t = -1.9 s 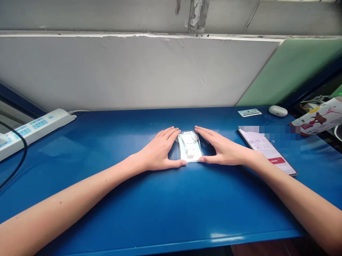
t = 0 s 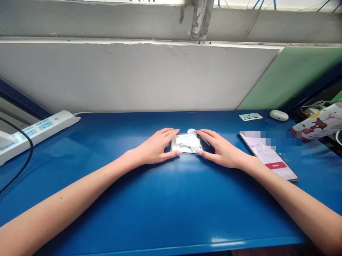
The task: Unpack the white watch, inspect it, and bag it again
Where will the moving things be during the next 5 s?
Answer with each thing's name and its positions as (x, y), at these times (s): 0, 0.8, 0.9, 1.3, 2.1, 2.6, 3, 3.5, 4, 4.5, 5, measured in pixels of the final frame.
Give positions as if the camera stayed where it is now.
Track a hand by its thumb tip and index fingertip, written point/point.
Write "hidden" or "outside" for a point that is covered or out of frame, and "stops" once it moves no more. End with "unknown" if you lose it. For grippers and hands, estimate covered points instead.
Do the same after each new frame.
left hand: (181, 154)/(181, 132) (178, 155)/(179, 133) (178, 156)/(179, 132) (180, 149)/(179, 134) (179, 152)/(181, 128) (181, 154)/(177, 132) (181, 153)/(177, 133) (180, 149)/(177, 132) (180, 151)/(177, 133) (179, 149)/(176, 133) (178, 147)/(177, 129)
right hand: (199, 154)/(194, 133) (200, 154)/(195, 132) (200, 154)/(195, 133) (199, 154)/(194, 133) (202, 138)/(196, 130) (197, 152)/(195, 132) (198, 148)/(195, 134) (199, 148)/(196, 134) (199, 148)/(195, 134) (192, 144)/(192, 133) (193, 147)/(193, 129)

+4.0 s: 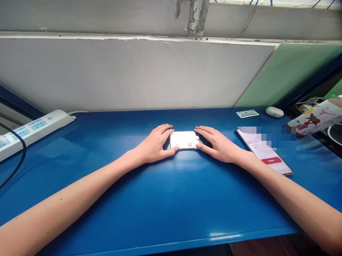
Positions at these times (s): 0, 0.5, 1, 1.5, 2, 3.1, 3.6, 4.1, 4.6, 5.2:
right hand: (197, 146)/(193, 131) (189, 142)/(189, 130) (191, 144)/(191, 127) (189, 140)/(188, 130) (197, 134)/(188, 129) (193, 144)/(189, 138) (193, 145)/(188, 142) (202, 140)/(197, 138) (195, 146)/(190, 135) (196, 145)/(194, 136)

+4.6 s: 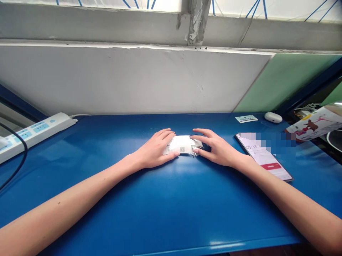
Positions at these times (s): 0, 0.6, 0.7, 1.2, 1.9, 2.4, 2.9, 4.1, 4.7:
white wristwatch: (196, 144) (197, 144) (197, 143) (201, 131) (199, 135) (193, 126) (185, 128) (183, 131) (182, 130)
clear plastic pouch with white card: (182, 145) (181, 145) (181, 146) (180, 144) (179, 143) (172, 142) stops
left hand: (179, 154)/(177, 138) (178, 154)/(177, 138) (178, 155)/(177, 139) (177, 153)/(175, 136) (175, 143)/(171, 116) (185, 140)/(189, 144) (191, 136)/(194, 143) (187, 142)/(195, 151) (186, 142)/(194, 149)
right hand: (195, 151)/(190, 139) (196, 149)/(193, 141) (195, 149)/(192, 142) (204, 136)/(200, 130) (201, 139)/(195, 131) (184, 118)/(191, 117) (182, 110)/(170, 117) (181, 114)/(168, 118) (185, 110)/(166, 120)

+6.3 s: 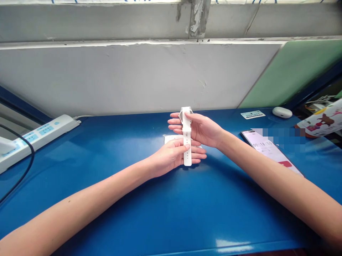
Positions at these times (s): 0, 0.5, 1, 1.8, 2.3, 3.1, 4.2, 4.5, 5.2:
white wristwatch: (186, 128) (186, 129) (186, 129) (195, 119) (184, 129) (191, 135) (189, 132) (181, 122) (201, 138)
clear plastic pouch with white card: (176, 141) (176, 141) (176, 141) (176, 141) (176, 141) (176, 141) (176, 141) (176, 141) (186, 145)
left hand: (196, 145)/(201, 146) (195, 148)/(201, 146) (195, 148)/(201, 146) (171, 123)/(194, 135) (193, 135)/(194, 140) (202, 143)/(204, 152) (195, 138)/(199, 144) (183, 134)/(184, 135) (186, 152)/(186, 136)
right hand: (184, 113)/(173, 116) (189, 106)/(173, 117) (191, 106)/(172, 117) (194, 96)/(192, 108) (179, 112)/(173, 121) (188, 105)/(170, 118) (186, 106)/(174, 117) (187, 113)/(180, 115) (209, 134)/(202, 135)

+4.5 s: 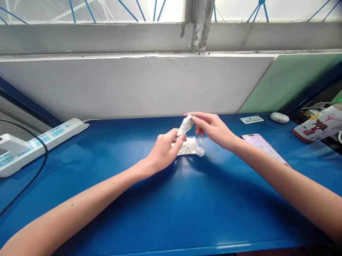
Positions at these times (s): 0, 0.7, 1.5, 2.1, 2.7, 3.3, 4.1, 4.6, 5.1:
white wristwatch: (185, 126) (203, 141) (203, 142) (199, 144) (199, 144) (198, 143) hidden hidden hidden
left hand: (187, 136)/(188, 138) (189, 154)/(189, 139) stops
right hand: (192, 118)/(184, 119) (211, 137)/(204, 138) (200, 145)/(196, 142) (203, 149)/(197, 147) (206, 148)/(200, 147) (199, 148)/(198, 146) (200, 150)/(193, 153) (207, 140)/(205, 147) (199, 151)/(194, 145)

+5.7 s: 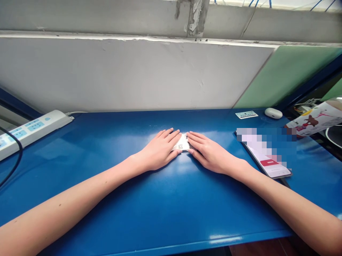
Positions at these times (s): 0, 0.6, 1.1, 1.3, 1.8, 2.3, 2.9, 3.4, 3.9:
white wristwatch: hidden hidden hidden hidden hidden hidden (196, 142) (188, 145) (187, 146)
clear plastic pouch with white card: (182, 142) (182, 143) (181, 143) (181, 144) (183, 143) (187, 142) (194, 143) (189, 148) (188, 147)
left hand: (181, 151)/(182, 135) (181, 151)/(183, 137) (180, 149)/(182, 137) (180, 150)/(182, 136) (182, 152)/(182, 136) (181, 149)/(185, 133) (182, 158)/(179, 123) (183, 165)/(183, 130) (185, 164)/(180, 134)
right hand: (190, 151)/(183, 141) (190, 149)/(179, 148) (186, 150)/(184, 154) (188, 146)/(181, 148) (196, 139)/(188, 129) (200, 134)/(194, 133) (201, 127)/(200, 128) (195, 136)/(193, 129) (193, 141)/(190, 133)

